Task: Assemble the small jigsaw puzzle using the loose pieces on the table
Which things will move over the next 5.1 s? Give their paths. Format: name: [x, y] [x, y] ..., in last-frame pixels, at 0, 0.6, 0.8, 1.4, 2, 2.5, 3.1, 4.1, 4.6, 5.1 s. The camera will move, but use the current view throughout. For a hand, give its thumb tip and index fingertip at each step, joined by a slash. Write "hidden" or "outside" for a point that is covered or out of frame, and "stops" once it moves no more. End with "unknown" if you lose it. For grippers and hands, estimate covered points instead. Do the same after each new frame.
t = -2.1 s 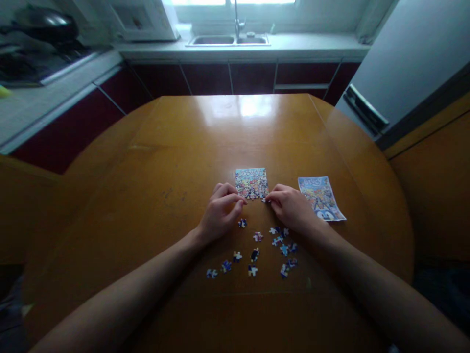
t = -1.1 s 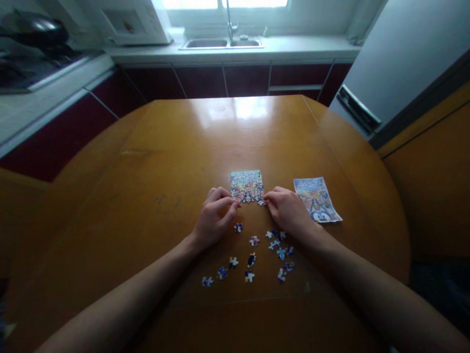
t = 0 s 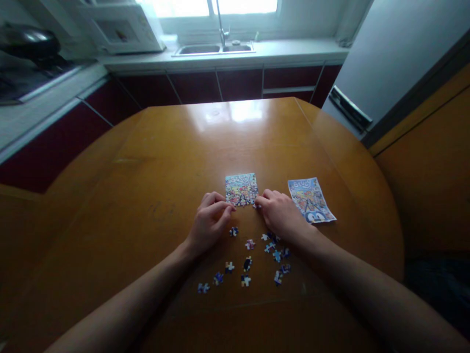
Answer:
right hand: [263, 206]/[260, 210] [273, 198]/[269, 203] [274, 198]/[269, 202] [272, 198]/[268, 204] [272, 199]/[268, 204] [272, 198]/[268, 204] [272, 198]/[267, 204] [247, 226]/[240, 230] [237, 237]/[242, 234] [236, 234]/[239, 235]

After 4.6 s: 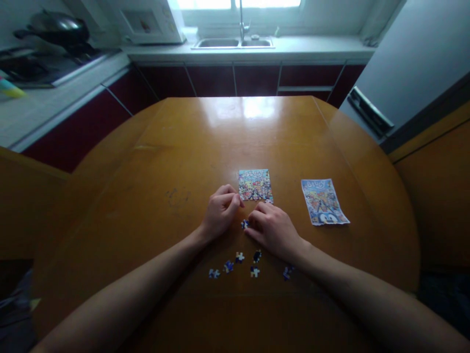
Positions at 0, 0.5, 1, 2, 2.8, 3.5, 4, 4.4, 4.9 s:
dark blue and white puzzle piece: [245, 224] [243, 223] [245, 224] [259, 206] [249, 201] [253, 199] [252, 200] [251, 201] [248, 203]
left hand: [238, 195]/[242, 208] [238, 195]/[243, 208] [238, 195]/[243, 208] [238, 195]/[243, 209] [238, 194]/[243, 206] [249, 204]/[251, 201] [248, 203]/[249, 203] [248, 203]/[250, 205] [235, 197]/[242, 197]
right hand: [248, 229]/[252, 226] [247, 226]/[250, 227] [249, 225]/[250, 228] [263, 206]/[263, 210] [254, 201]/[251, 204] [261, 198]/[257, 201] stops

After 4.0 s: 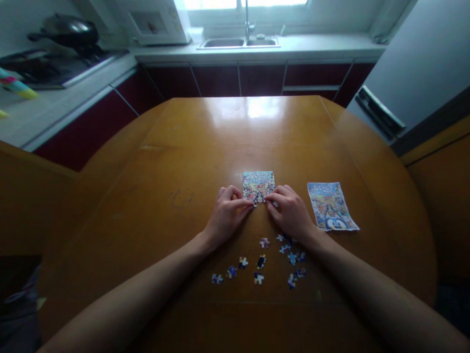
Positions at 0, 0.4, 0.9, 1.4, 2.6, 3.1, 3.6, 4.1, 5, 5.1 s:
left hand: [252, 206]/[254, 205] [253, 206]/[254, 208] [239, 200]/[247, 200] [240, 203]/[246, 209] [251, 206]/[255, 200] [252, 207]/[256, 207] [252, 209]/[255, 211] [251, 210]/[259, 199] [246, 202]/[251, 197] [246, 202]/[251, 197]
right hand: [269, 202]/[264, 204] [269, 202]/[264, 205] [270, 202]/[265, 203] [280, 195]/[273, 194] [280, 196]/[274, 196] [279, 196]/[273, 197] [279, 196]/[273, 197] [270, 204]/[263, 204] [280, 191]/[275, 189] [279, 192]/[275, 190]

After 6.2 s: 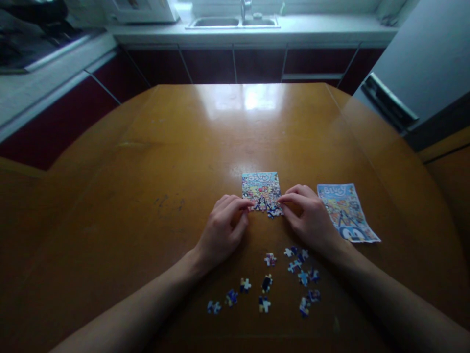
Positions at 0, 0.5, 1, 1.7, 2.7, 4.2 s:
light blue and white puzzle piece: [274, 213] [272, 213] [271, 213] [265, 221] [263, 223] [273, 213]
left hand: [246, 212]/[254, 209] [247, 213]/[254, 209] [247, 213]/[254, 211] [260, 225]/[261, 217] [259, 223]/[260, 224] [261, 227]/[270, 215]
right hand: [283, 205]/[277, 205] [277, 213]/[274, 216] [277, 216]/[269, 214] [266, 227]/[265, 216] [266, 230]/[262, 222] [276, 215]/[272, 215]

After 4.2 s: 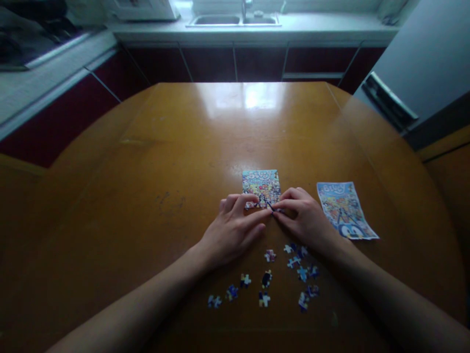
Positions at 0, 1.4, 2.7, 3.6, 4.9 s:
right hand: [276, 212]/[272, 212] [288, 203]/[278, 207] [283, 209]/[272, 211] [285, 208]/[274, 214] [276, 208]/[270, 205]

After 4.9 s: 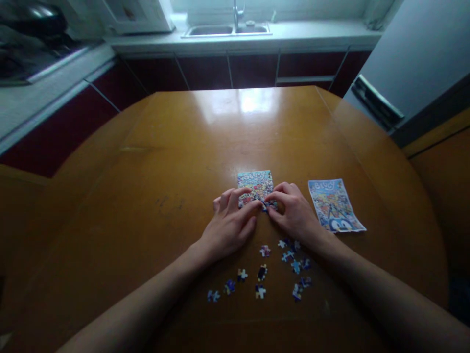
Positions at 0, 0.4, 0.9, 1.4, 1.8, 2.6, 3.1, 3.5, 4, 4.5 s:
left hand: [252, 218]/[261, 206] [251, 218]/[261, 206] [253, 217]/[261, 207] [237, 206]/[247, 200] [245, 217]/[260, 206] [251, 218]/[262, 205] [242, 205]/[249, 196] [243, 205]/[250, 199] [242, 205]/[250, 204] [237, 205]/[244, 203]
right hand: [269, 207]/[264, 204] [268, 207]/[264, 206] [272, 199]/[269, 201] [292, 189]/[289, 190] [287, 193]/[286, 195] [291, 196]/[288, 195] [277, 213]/[272, 214] [277, 215]/[273, 218] [281, 222]/[275, 228] [286, 211]/[286, 219]

